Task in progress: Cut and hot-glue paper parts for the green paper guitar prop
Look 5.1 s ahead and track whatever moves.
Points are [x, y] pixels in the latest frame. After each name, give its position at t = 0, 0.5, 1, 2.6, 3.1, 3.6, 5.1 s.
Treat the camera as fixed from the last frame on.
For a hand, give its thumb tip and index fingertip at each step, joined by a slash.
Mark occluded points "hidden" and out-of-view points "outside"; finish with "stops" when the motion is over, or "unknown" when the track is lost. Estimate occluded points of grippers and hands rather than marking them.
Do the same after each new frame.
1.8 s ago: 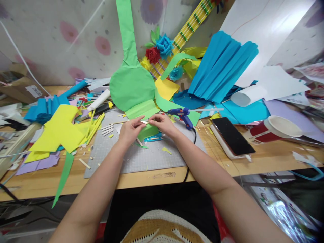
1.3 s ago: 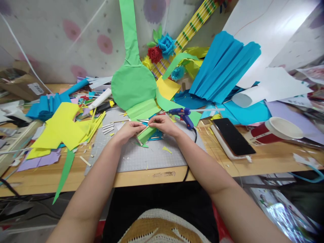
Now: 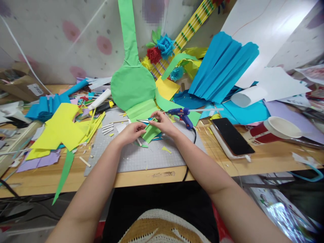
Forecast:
small green paper piece: [151, 134] [151, 133] [150, 134] [139, 116] [143, 117] [143, 118] [148, 123]
blue hot glue gun: [182, 115] [182, 115] [182, 115] [182, 115] [183, 109] [164, 121] [165, 121]
left hand: [147, 131]/[148, 131] [149, 131]/[150, 131] [146, 133]/[145, 131] [137, 118]/[135, 117] [140, 119]/[138, 118] [141, 119]/[139, 119] [144, 123]/[144, 122]
right hand: [149, 122]/[151, 118] [149, 122]/[152, 118] [148, 124]/[150, 117] [188, 124]/[194, 123] [181, 117]/[179, 115] [162, 127]/[161, 125] [163, 127]/[162, 124]

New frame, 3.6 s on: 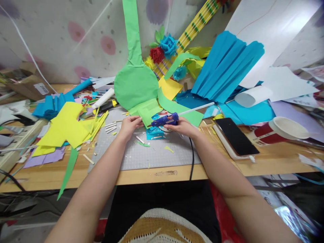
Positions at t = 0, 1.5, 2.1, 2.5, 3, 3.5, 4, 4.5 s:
small green paper piece: [146, 117] [151, 122] [152, 128] [155, 130] [151, 126] [148, 122] [154, 126] [157, 125]
blue hot glue gun: [167, 121] [168, 120] [169, 118] [170, 116] [185, 108] [182, 113] stops
left hand: [144, 118]/[142, 118] [147, 122]/[147, 122] [150, 124]/[150, 124] [152, 126]/[152, 126] [147, 124]/[146, 123] [144, 121]/[142, 121] [150, 124]/[148, 123] [154, 123]/[151, 123]
right hand: [164, 127]/[164, 124] [165, 126]/[164, 124] [165, 124]/[164, 121] [167, 121]/[165, 117] [179, 111]/[182, 111] [182, 122]/[189, 117] [149, 121]/[149, 119] [151, 121]/[154, 120]

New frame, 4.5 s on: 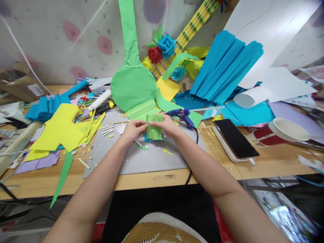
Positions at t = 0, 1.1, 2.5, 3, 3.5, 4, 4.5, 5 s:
small green paper piece: [154, 128] [156, 130] [151, 121] [150, 121] [151, 120] [139, 116] [133, 115] [122, 111]
white-handled scissors: hidden hidden hidden hidden hidden [157, 124] [155, 125] [161, 117]
left hand: [151, 125]/[149, 125] [147, 121]/[148, 122] [149, 126]/[145, 124] [152, 130]/[148, 124] [149, 128]/[145, 121] [140, 118]/[136, 118] [134, 114]/[130, 115] [123, 111]/[120, 113]
right hand: [148, 124]/[152, 122] [150, 127]/[149, 125] [151, 123]/[150, 119] [151, 122]/[151, 119] [152, 122]/[151, 119] [162, 123]/[162, 120] [163, 128]/[162, 126] [162, 125]/[164, 122]

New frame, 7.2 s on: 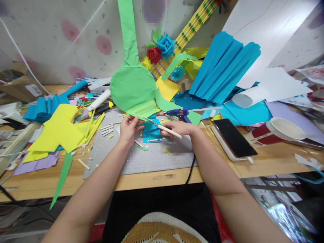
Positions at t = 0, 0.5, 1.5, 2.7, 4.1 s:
left hand: [140, 116]/[137, 117] [140, 117]/[137, 118] [142, 118]/[139, 120] [146, 122]/[144, 122] [146, 122]/[143, 122]

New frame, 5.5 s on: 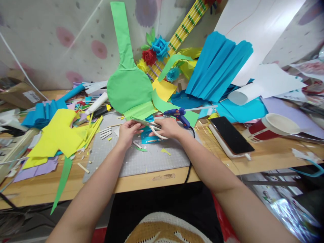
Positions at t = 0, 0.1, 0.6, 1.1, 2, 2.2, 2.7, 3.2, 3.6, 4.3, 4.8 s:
blue hot glue gun: [178, 115] [178, 115] [178, 115] [178, 115] [176, 115] [187, 105] [163, 123] stops
left hand: [142, 124]/[141, 122] [143, 124]/[141, 122] [143, 124]/[141, 122] [132, 120]/[130, 119] [140, 122]/[140, 120] [139, 121]/[139, 120] [141, 122]/[140, 120] [142, 123]/[142, 120] stops
right hand: [150, 135]/[157, 128] [150, 134]/[157, 128] [149, 133]/[156, 129] [160, 129]/[163, 126] [175, 119]/[176, 118] [183, 112]/[180, 113] [162, 128]/[163, 130] [161, 130]/[163, 131] [161, 130]/[162, 131] [162, 129]/[159, 127] [162, 129]/[159, 126]

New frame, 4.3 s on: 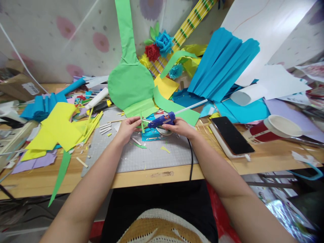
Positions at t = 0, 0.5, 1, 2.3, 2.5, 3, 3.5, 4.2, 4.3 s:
small green paper piece: [142, 123] [142, 123] [142, 123] [146, 129] [146, 129] [146, 130] [146, 131] [141, 122] [140, 121]
blue hot glue gun: [163, 121] [163, 121] [162, 123] [167, 119] [167, 119] [168, 117] [170, 115] [181, 108] [181, 108]
left hand: [144, 121]/[144, 118] [143, 121]/[143, 118] [143, 120]/[143, 117] [148, 128]/[150, 126] [148, 128]/[150, 126] [149, 128]/[150, 127] [149, 129]/[150, 128] [144, 121]/[143, 121] [142, 119]/[141, 120]
right hand: [162, 126]/[160, 124] [162, 127]/[160, 124] [162, 129]/[162, 127] [166, 124]/[165, 123] [165, 124]/[164, 124] [167, 122]/[169, 125] [168, 119]/[171, 123] [177, 110]/[180, 115] [178, 111]/[179, 114]

